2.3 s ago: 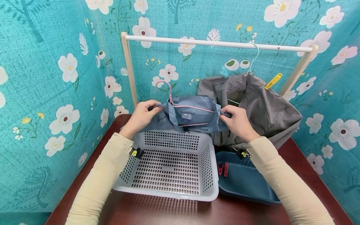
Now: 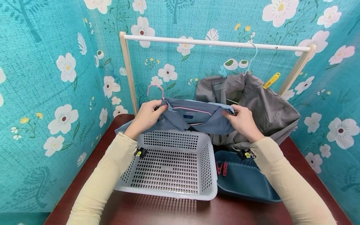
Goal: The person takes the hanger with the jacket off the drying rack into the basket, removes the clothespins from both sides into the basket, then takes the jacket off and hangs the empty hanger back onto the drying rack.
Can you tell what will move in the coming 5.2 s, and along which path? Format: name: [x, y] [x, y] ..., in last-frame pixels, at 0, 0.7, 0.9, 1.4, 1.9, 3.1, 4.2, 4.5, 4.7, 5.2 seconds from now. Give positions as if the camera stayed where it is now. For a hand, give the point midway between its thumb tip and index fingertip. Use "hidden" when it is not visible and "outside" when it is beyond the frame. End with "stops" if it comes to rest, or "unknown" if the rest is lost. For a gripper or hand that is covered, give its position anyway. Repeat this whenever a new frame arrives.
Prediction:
pink wire hanger: [167, 110] [167, 111] [167, 110] [164, 109] [164, 108] [163, 106] [161, 105] [162, 105] [163, 104] [168, 104]
left hand: [169, 108] [165, 110] [166, 109] [165, 108] [164, 107] [164, 102] [162, 101] [163, 100] [164, 99] [169, 99]
right hand: [229, 113] [231, 116] [231, 115] [233, 115] [232, 115] [236, 120] [226, 117] [221, 126] [218, 133] [209, 145]

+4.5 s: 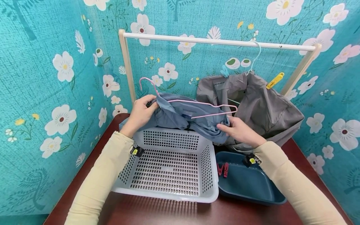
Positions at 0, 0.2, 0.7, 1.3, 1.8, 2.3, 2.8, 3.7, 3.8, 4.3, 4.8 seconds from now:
blue jacket: [181, 116] [180, 115] [180, 118] [182, 120] [183, 123] [184, 125] [183, 125] [186, 127] [186, 126] [185, 126] [183, 132]
pink wire hanger: [162, 105] [163, 104] [168, 104] [168, 108] [170, 111] [177, 117] [186, 115] [203, 114] [204, 114] [212, 111] [211, 105]
left hand: [163, 101] [165, 99] [169, 99] [169, 103] [171, 109] [175, 109] [167, 108] [154, 119] [154, 119] [147, 120] [156, 125]
right hand: [222, 126] [219, 134] [210, 146] [217, 132] [227, 117] [226, 130] [234, 127] [251, 128] [253, 127] [261, 127] [258, 124]

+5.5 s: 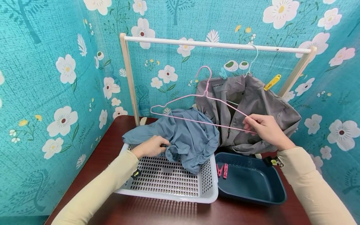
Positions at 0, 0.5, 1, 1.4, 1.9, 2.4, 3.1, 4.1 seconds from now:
pink wire hanger: [204, 105] [203, 105] [202, 105] [201, 105] [199, 100] [198, 88] [192, 72] [174, 80]
left hand: [172, 150] [171, 151] [154, 116] [137, 100] [138, 95] [137, 98] stops
right hand: [248, 123] [245, 123] [245, 122] [244, 121] [244, 116] [241, 106] [232, 92] [215, 92]

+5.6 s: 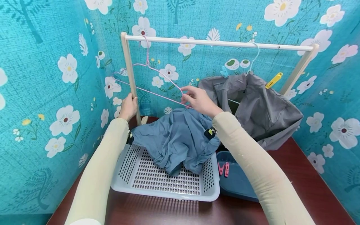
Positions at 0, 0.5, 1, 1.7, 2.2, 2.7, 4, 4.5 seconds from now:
left hand: [138, 99] [139, 101] [141, 118] [141, 126] [138, 127] [146, 113] [169, 127] [173, 122]
right hand: [184, 93] [191, 99] [221, 115] [220, 128] [215, 128] [210, 122] [206, 123] [199, 119]

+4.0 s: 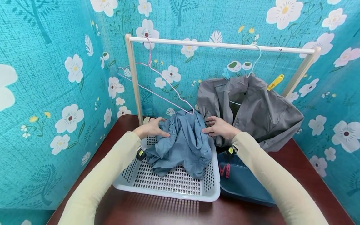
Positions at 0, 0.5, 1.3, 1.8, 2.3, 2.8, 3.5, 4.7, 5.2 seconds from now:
blue jacket: [182, 142] [182, 143] [183, 143] [184, 142] [182, 153] [182, 152] [183, 152] [180, 157] [181, 157]
left hand: [171, 128] [175, 123] [179, 125] [181, 129] [181, 156] [175, 129] [183, 121] [181, 141] [173, 128]
right hand: [208, 124] [201, 120] [197, 121] [199, 127] [194, 153] [207, 123] [199, 121] [198, 143] [208, 126]

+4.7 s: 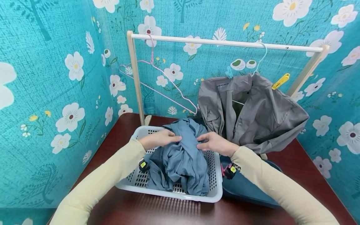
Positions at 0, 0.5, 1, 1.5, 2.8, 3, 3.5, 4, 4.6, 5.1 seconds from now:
left hand: [183, 141] [175, 128] [181, 124] [184, 123] [179, 138] [177, 129] [182, 126] [185, 122] [179, 130] [175, 134]
right hand: [200, 143] [210, 126] [206, 124] [201, 122] [204, 132] [208, 126] [204, 122] [201, 119] [196, 128] [193, 144]

